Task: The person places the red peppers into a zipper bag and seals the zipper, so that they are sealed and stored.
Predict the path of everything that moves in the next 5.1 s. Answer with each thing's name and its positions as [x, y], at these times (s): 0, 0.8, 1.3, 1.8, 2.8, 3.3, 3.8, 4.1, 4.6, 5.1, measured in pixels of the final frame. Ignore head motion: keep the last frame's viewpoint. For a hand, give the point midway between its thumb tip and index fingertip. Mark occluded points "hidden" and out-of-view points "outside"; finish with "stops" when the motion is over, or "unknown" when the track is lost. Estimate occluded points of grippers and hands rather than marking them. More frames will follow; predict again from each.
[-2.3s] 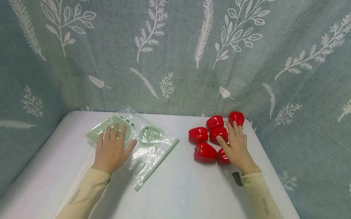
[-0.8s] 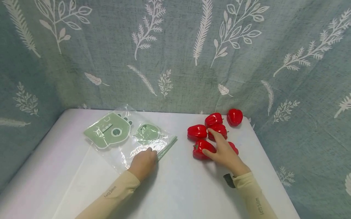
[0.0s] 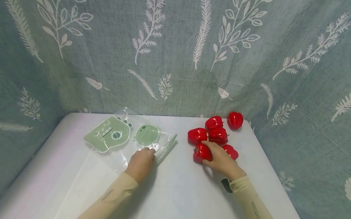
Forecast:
clear zipper bag with green print: [132, 144] [132, 143] [133, 142] [134, 142] [139, 144] stops
red bell pepper: [203, 154] [200, 149] [192, 149] [177, 149] [171, 157] [169, 156] [168, 157] [167, 157] [166, 156] [162, 156]
left hand: [148, 157] [151, 153] [152, 152] [152, 152] [156, 150] [156, 151] [155, 149] stops
right hand: [198, 152] [197, 146] [193, 145] [179, 146] [173, 151] [174, 151] [173, 150] [170, 151] [168, 152] [164, 151]

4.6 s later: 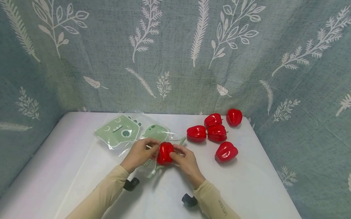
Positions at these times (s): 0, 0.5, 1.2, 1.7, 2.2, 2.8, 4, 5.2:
red bell pepper: [165, 153] [162, 153] [154, 154] stops
right hand: [167, 149] [164, 148] [158, 149] [168, 147] [183, 142] [212, 136] [229, 148] [222, 148]

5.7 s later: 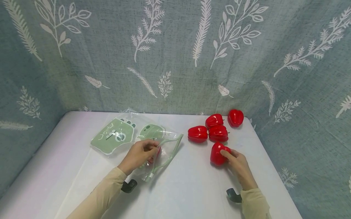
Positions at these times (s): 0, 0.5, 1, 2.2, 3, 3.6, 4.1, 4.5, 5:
red bell pepper: [152, 154] [152, 154] [152, 154] [152, 154] hidden hidden hidden [142, 147] [138, 147]
red bell pepper: [220, 154] [216, 153] [208, 152] [176, 156] [166, 154] [166, 154] [165, 153] [161, 153] [156, 154]
right hand: [221, 151] [216, 150] [208, 148] [177, 151] [169, 150] [170, 148] [168, 148] [164, 149] [160, 150]

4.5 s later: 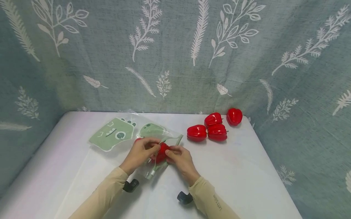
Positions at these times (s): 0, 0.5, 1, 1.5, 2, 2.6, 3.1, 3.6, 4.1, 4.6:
red bell pepper: [141, 147] [137, 146] [133, 147] stops
red bell pepper: [160, 153] [155, 153] [151, 153] stops
right hand: [163, 148] [159, 149] [154, 153] [155, 153] [166, 148] [184, 132] [189, 128] [190, 131] [190, 134] [192, 137]

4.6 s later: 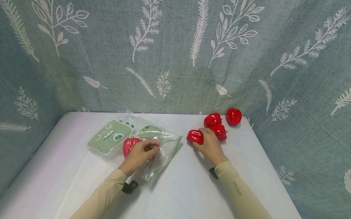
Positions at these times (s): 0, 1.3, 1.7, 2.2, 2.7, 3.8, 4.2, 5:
red bell pepper: [148, 154] [148, 154] [148, 154] [148, 154] [148, 154] hidden hidden [142, 145]
red bell pepper: [196, 137] [191, 141] [189, 144] [185, 149] [181, 152] [166, 153] [165, 153] [160, 154]
right hand: [192, 138] [190, 136] [190, 138] [186, 143] [182, 147] [169, 149] [168, 148] [163, 151]

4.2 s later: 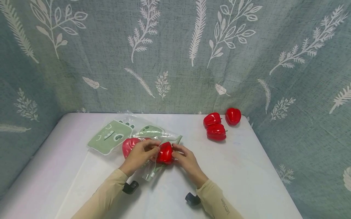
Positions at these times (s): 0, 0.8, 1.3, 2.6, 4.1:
red bell pepper: [131, 148] [127, 148] [123, 149] [119, 149] [119, 149]
red bell pepper: [165, 153] [160, 154] [155, 155] [149, 155] [149, 155]
right hand: [167, 148] [162, 150] [157, 150] [167, 150] [207, 130]

